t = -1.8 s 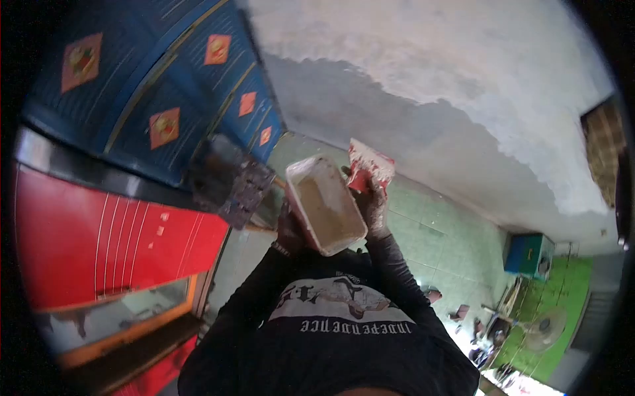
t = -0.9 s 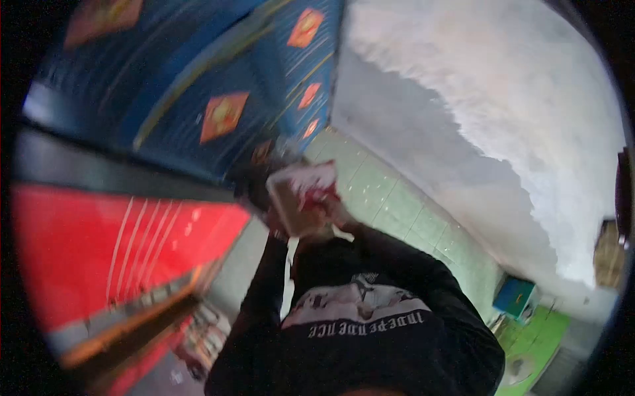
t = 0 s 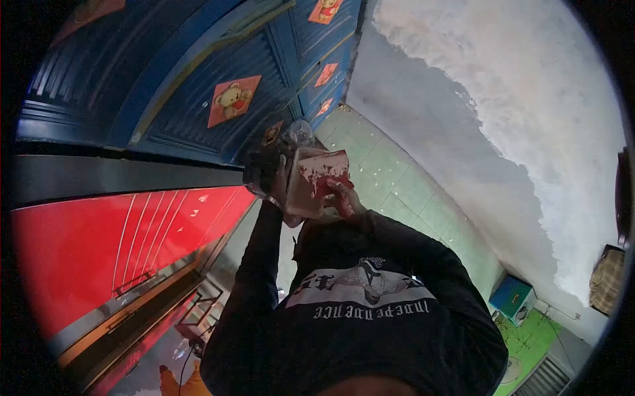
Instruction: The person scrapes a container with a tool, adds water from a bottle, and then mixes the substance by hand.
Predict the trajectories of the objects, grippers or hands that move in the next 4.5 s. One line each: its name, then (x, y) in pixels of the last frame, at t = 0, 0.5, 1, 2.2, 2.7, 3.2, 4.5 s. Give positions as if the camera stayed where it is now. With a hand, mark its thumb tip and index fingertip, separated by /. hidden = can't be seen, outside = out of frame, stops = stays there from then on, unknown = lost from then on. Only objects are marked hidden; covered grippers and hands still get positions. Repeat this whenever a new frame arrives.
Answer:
red plastic scraper: (326, 173) (345, 170) stops
black plastic bag of powder: (262, 170) (262, 170) (267, 169) (240, 194) (280, 213) (318, 254) (337, 247)
left hand: (283, 156)/(295, 155) (260, 172)/(249, 175) (245, 178)/(248, 179) (188, 221)/(197, 184) (214, 254)/(231, 190) (238, 298)/(281, 228) (292, 311)/(312, 245)
right hand: (330, 179)/(323, 176) (343, 178)/(338, 176) (339, 180)/(336, 179) (327, 168)/(342, 145) (325, 239)/(311, 229) (357, 300)/(339, 293) (340, 278)/(337, 261)

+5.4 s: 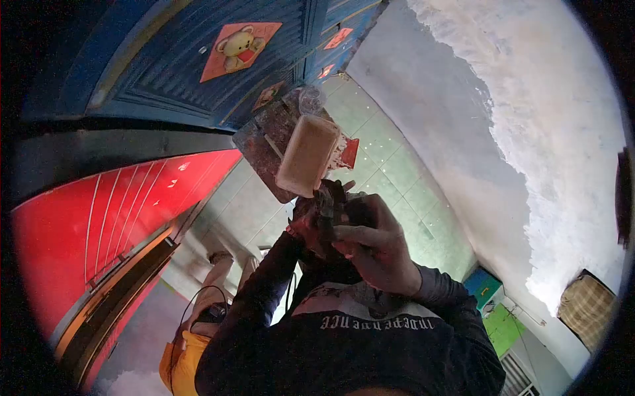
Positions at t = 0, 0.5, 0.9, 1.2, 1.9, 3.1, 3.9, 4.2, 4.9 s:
black plastic bag of powder: (330, 213) (329, 205) (324, 202) (322, 196) (320, 187) (326, 180) (325, 174) (325, 174) (320, 177)
left hand: (340, 205)/(345, 172) (306, 209)/(310, 194) (311, 189)/(316, 183) (313, 206)/(307, 184) (301, 197)/(303, 169) (313, 178)/(314, 153) (321, 162)/(332, 138) (319, 160)/(329, 138) (311, 163)/(317, 143)
right hand: (342, 244)/(333, 234) (326, 226)/(314, 213) (322, 211)/(317, 193) (319, 209)/(314, 188) (307, 199)/(305, 168) (317, 184)/(321, 150) (315, 176)/(322, 142) (313, 176)/(317, 143) (310, 179)/(314, 143)

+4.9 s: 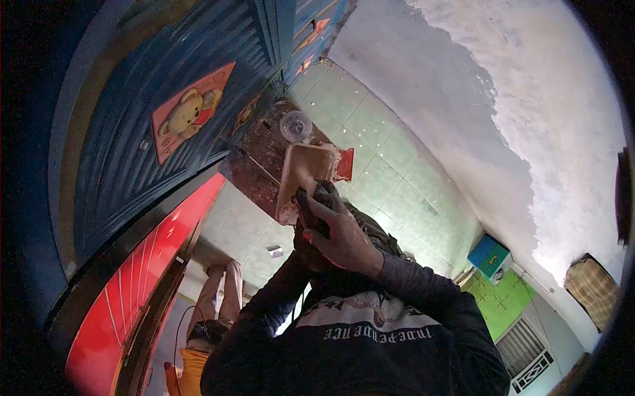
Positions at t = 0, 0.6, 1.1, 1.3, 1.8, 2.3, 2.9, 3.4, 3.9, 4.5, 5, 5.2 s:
black plastic bag of powder: (317, 226) (314, 235) (317, 239) (319, 238) (323, 239) (321, 239) (317, 243) (324, 240) (327, 241) (343, 261) (375, 284) (386, 291)
left hand: (306, 209)/(309, 180) (304, 221)/(304, 198) (298, 220)/(311, 198) (295, 229)/(302, 205) (310, 231)/(324, 212) (313, 233)/(324, 214) unknown
right hand: (308, 233)/(305, 193) (309, 245)/(302, 207) (322, 245)/(314, 205) (322, 249)/(313, 211) (318, 256)/(310, 218) (317, 258)/(308, 222) (314, 262)/(303, 225) (318, 263)/(306, 228) (340, 274)/(324, 246) (366, 315)/(363, 307) (372, 304)/(374, 305) (376, 306)/(383, 307)

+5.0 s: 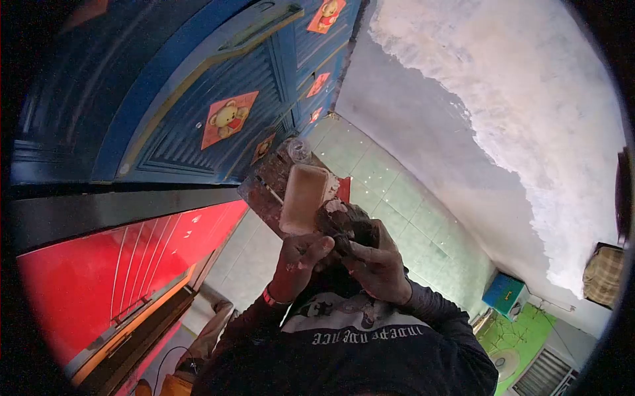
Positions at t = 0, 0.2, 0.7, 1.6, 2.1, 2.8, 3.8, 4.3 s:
rectangular plastic tub: (304, 199) (304, 199) (304, 199) (304, 199) (304, 199) (304, 199) (388, 232) (406, 238)
red plastic scraper: (340, 189) (340, 189) (340, 189) (340, 189) (340, 189) (340, 189) (407, 212) (422, 221)
black plastic bag of powder: (345, 230) (351, 234) (366, 236) (277, 260) (246, 300) (233, 286) (335, 287) (328, 282)
clear plastic water bottle: (299, 150) (299, 150) (299, 150) (299, 150) (299, 150) (299, 150) (372, 191) (393, 200)
worn wooden stool: (273, 188) (273, 188) (273, 188) (273, 188) (285, 200) (293, 213) (371, 247) (390, 255)
left hand: (326, 240)/(335, 246) (340, 227)/(350, 233) (327, 238)/(333, 236) (255, 286)/(240, 271) (222, 335)/(207, 324) (214, 311)/(203, 303) (324, 313)/(329, 290) (314, 317)/(314, 287)
right hand: (345, 254)/(342, 238) (351, 258)/(349, 241) (396, 276)/(408, 246) (387, 218)/(371, 214) (328, 213)/(316, 211) (335, 212)/(325, 207) (406, 228)/(398, 223) (420, 237)/(413, 232)

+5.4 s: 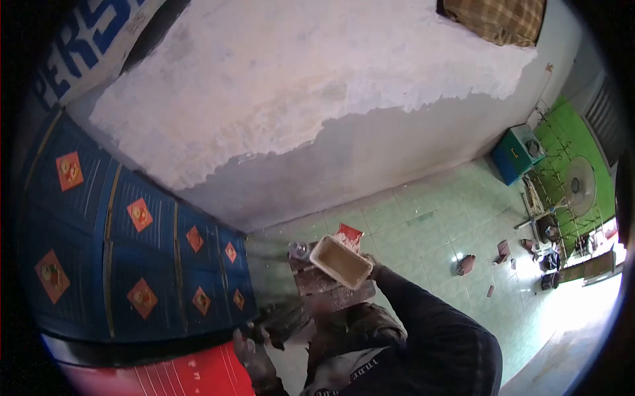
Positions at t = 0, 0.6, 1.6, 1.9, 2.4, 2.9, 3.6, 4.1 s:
rectangular plastic tub: (341, 262) (346, 265) (349, 264) (353, 279) (284, 308) (254, 280) (219, 269) (242, 260)
black plastic bag of powder: (283, 325) (306, 310) (322, 288) (319, 293) stops
clear plastic water bottle: (300, 251) (305, 249) (307, 250) (307, 250) (307, 250) (311, 248) (309, 246) (255, 290)
worn wooden stool: (329, 284) (330, 282) (321, 268) stops
left hand: (247, 339)/(242, 321) (274, 321)/(276, 302) (331, 299)/(324, 301) (302, 286)/(295, 285) (246, 315)/(250, 302) (231, 316)/(221, 297) (203, 287)/(186, 266) (216, 286)/(215, 266)
right hand: (354, 254)/(348, 252) (368, 262)/(359, 264) (374, 265)/(369, 261) (384, 269)/(378, 262) (305, 288)/(297, 279) (299, 258)/(309, 233) (299, 259)/(309, 241) (268, 309)/(261, 270)

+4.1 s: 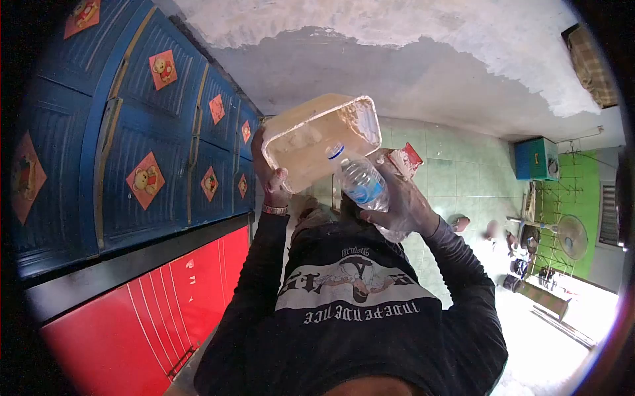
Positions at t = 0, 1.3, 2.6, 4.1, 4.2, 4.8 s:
rectangular plastic tub: (320, 142) (325, 143) (328, 179) (322, 214) (308, 213) (301, 262)
red plastic scraper: (406, 160) (406, 160) (406, 160) (408, 221) stops
clear plastic water bottle: (362, 185) (363, 180) (415, 195) (395, 190) (398, 190) (405, 186)
worn wooden stool: (382, 168) (382, 168) (382, 168) (371, 182) (373, 183) (378, 189)
left hand: (274, 169)/(266, 142) (278, 169)/(270, 136) (304, 195)/(285, 177) (309, 232)/(289, 222) (285, 237)/(269, 221) (267, 293)/(258, 273)
right hand: (367, 212)/(372, 162) (364, 211)/(371, 160) (412, 206)/(424, 181) (392, 225)/(381, 220) (392, 225)/(380, 219) (394, 221)/(387, 216)

